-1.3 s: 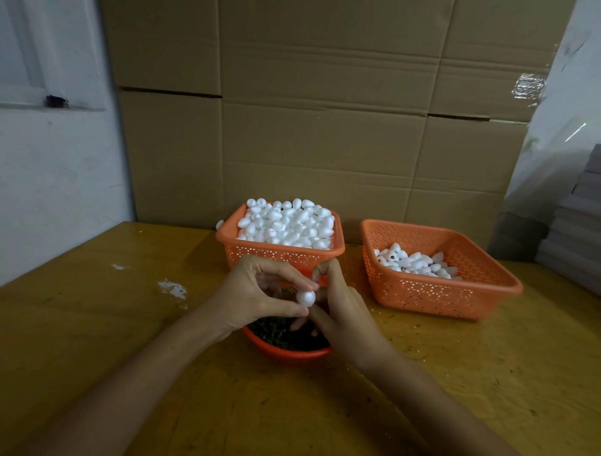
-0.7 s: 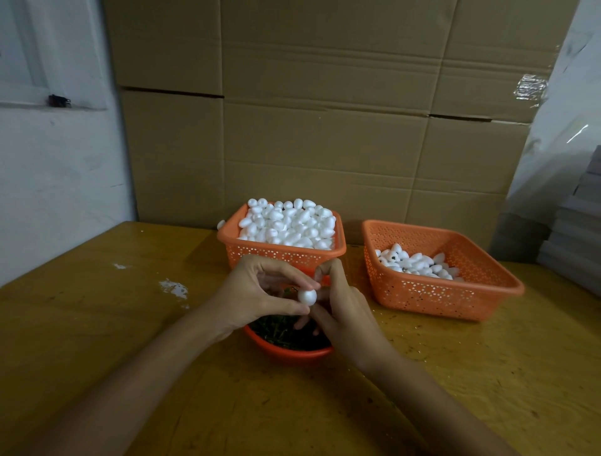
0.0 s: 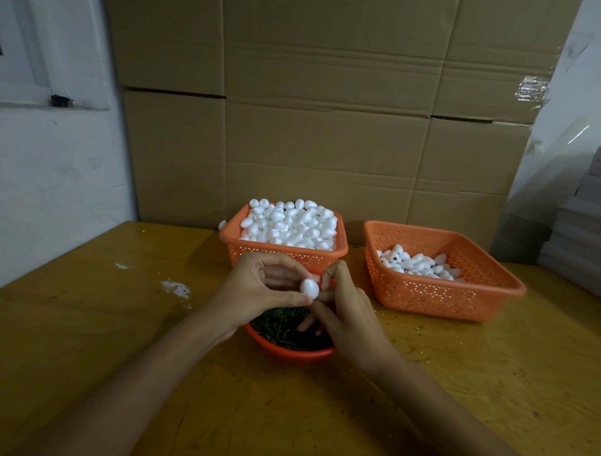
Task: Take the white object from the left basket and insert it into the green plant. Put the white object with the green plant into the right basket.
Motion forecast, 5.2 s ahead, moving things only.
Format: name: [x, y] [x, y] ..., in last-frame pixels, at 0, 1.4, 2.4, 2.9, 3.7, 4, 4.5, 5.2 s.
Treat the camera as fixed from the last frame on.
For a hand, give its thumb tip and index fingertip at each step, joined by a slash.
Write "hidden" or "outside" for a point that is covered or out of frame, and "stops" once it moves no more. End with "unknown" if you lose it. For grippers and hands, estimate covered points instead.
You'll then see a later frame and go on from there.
white foam egg: hidden hidden hidden hidden [289, 219] [296, 266] [295, 277] [290, 276]
left hand: [314, 301]/[312, 277] [280, 283]/[307, 267] [278, 230]/[270, 216] [281, 232]/[265, 226] [298, 229]/[290, 214] [303, 278]/[297, 256] [299, 283]/[296, 261] [294, 284]/[284, 270]
right hand: [306, 295]/[323, 289] [282, 317]/[287, 318] [281, 318]/[285, 327] [283, 315]/[288, 326] [283, 316]/[288, 326] [283, 315]/[289, 321] [283, 319]/[284, 314] [284, 317]/[288, 325]

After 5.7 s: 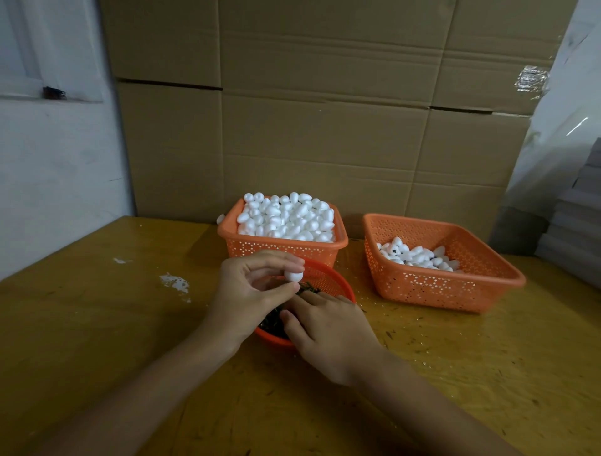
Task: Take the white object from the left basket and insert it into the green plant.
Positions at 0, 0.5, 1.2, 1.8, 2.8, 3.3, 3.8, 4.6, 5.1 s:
white foam egg: [294, 275] [292, 272] [296, 276] [292, 268] [278, 260] [278, 260] [282, 261] [289, 263] [293, 266]
small green stem: hidden hidden hidden hidden hidden hidden [295, 287] [307, 266] [307, 274]
left hand: [297, 285]/[301, 270] [297, 285]/[302, 264] [302, 288]/[304, 267] [300, 276]/[296, 259] [275, 255]/[285, 251] [274, 257]/[284, 252] [277, 257]/[284, 251] [290, 262]/[290, 254] [295, 268]/[292, 255]
right hand: [284, 310]/[285, 306] [279, 317]/[290, 312] [292, 300]/[295, 288] [296, 291]/[306, 295] [295, 300]/[281, 293] [294, 314]/[278, 314] [307, 289]/[299, 288] [317, 268]/[319, 269] [309, 279]/[312, 276]

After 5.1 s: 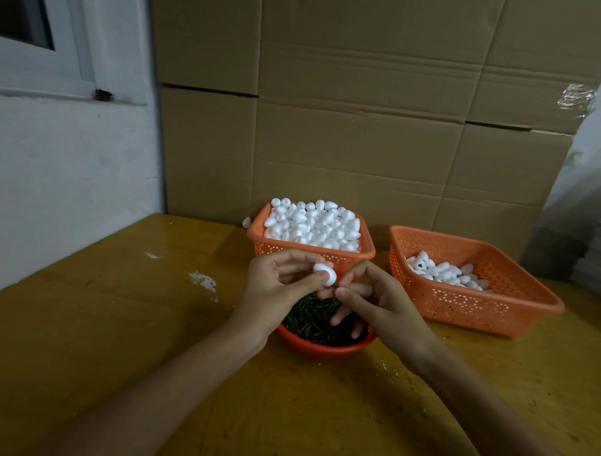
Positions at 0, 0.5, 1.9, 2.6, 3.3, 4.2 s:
white foam egg: [325, 275] [329, 283] [332, 293] [331, 299] [332, 291] [402, 236]
left hand: [327, 276]/[324, 263] [335, 288]/[331, 267] [336, 298]/[339, 283] [334, 304]/[341, 290] [337, 295]/[340, 281] [328, 275]/[324, 253]
right hand: [340, 289]/[342, 285] [328, 298]/[340, 291] [329, 300]/[341, 291] [327, 303]/[339, 290] [326, 300]/[342, 286] [392, 252]/[408, 252]

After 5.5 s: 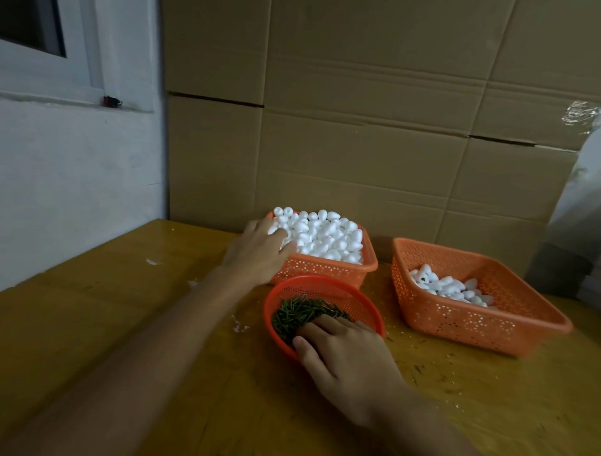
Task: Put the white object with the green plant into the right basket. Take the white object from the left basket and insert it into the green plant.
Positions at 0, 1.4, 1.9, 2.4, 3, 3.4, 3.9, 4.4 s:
white foam egg: hidden [340, 221] [321, 282] [322, 282] [319, 281] [322, 279] stops
small green stem: hidden hidden hidden [325, 309] [321, 327] [327, 306] [313, 324] [313, 325]
left hand: [293, 242]/[285, 236] [344, 226]/[333, 211] [329, 280]/[332, 275] [327, 291]/[327, 274] [329, 293]/[319, 272] [329, 290]/[326, 269] stops
right hand: [297, 338]/[297, 347] [297, 337]/[302, 346] [313, 336]/[308, 334] [327, 318]/[331, 313] [325, 334]/[323, 319] [336, 312]/[337, 305] [316, 328]/[321, 325] [316, 329]/[321, 326]

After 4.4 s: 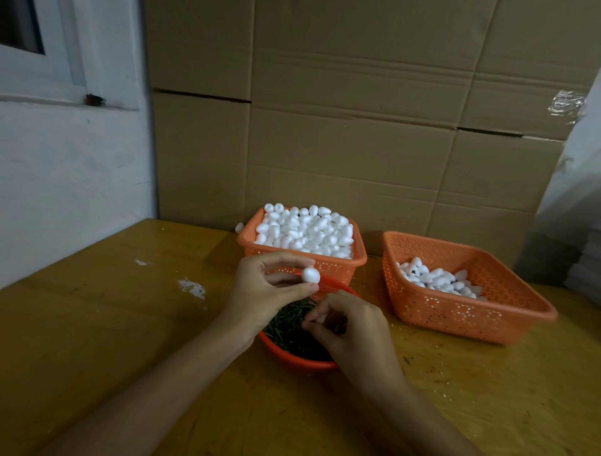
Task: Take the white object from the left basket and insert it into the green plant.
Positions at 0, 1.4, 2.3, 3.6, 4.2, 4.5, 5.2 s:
small green stem: [302, 322] [302, 323] [302, 324] [306, 318] [310, 299] [318, 295] [323, 288]
left hand: [318, 289]/[312, 263] [315, 293]/[314, 271] [318, 297]/[318, 274] [317, 279]/[310, 267] [316, 282]/[315, 269] [314, 282]/[317, 271] [313, 279]/[312, 261]
right hand: [306, 325]/[310, 323] [306, 326]/[308, 323] [308, 327]/[308, 323] [308, 320]/[315, 320] [318, 304]/[316, 297] [326, 299]/[323, 293] [330, 294]/[327, 292]

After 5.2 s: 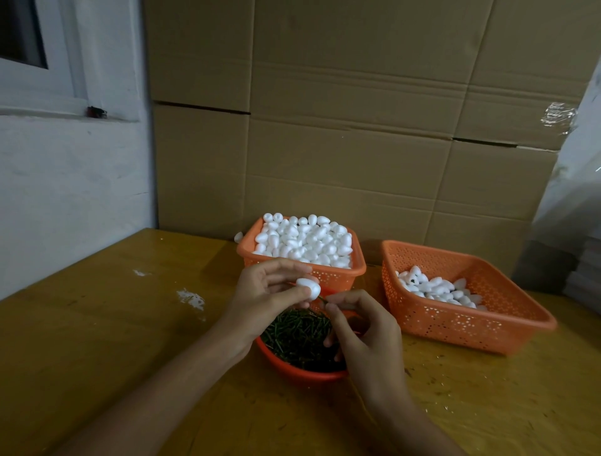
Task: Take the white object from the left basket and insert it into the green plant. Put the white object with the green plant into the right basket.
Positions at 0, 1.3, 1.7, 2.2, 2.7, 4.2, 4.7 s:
white foam egg: [308, 289] [319, 303] [320, 307] [362, 274] [444, 278] hidden hidden
left hand: [312, 291]/[311, 272] [322, 310]/[324, 294] [323, 315]/[326, 296] [327, 307]/[329, 274] [334, 320]/[332, 328] [300, 252]/[290, 225] [271, 238]/[290, 230]
right hand: [329, 305]/[327, 303] [318, 317]/[340, 309] [317, 318]/[337, 305] [356, 286]/[368, 268] [444, 289]/[449, 271] [308, 327]/[313, 342] [308, 327]/[316, 345]

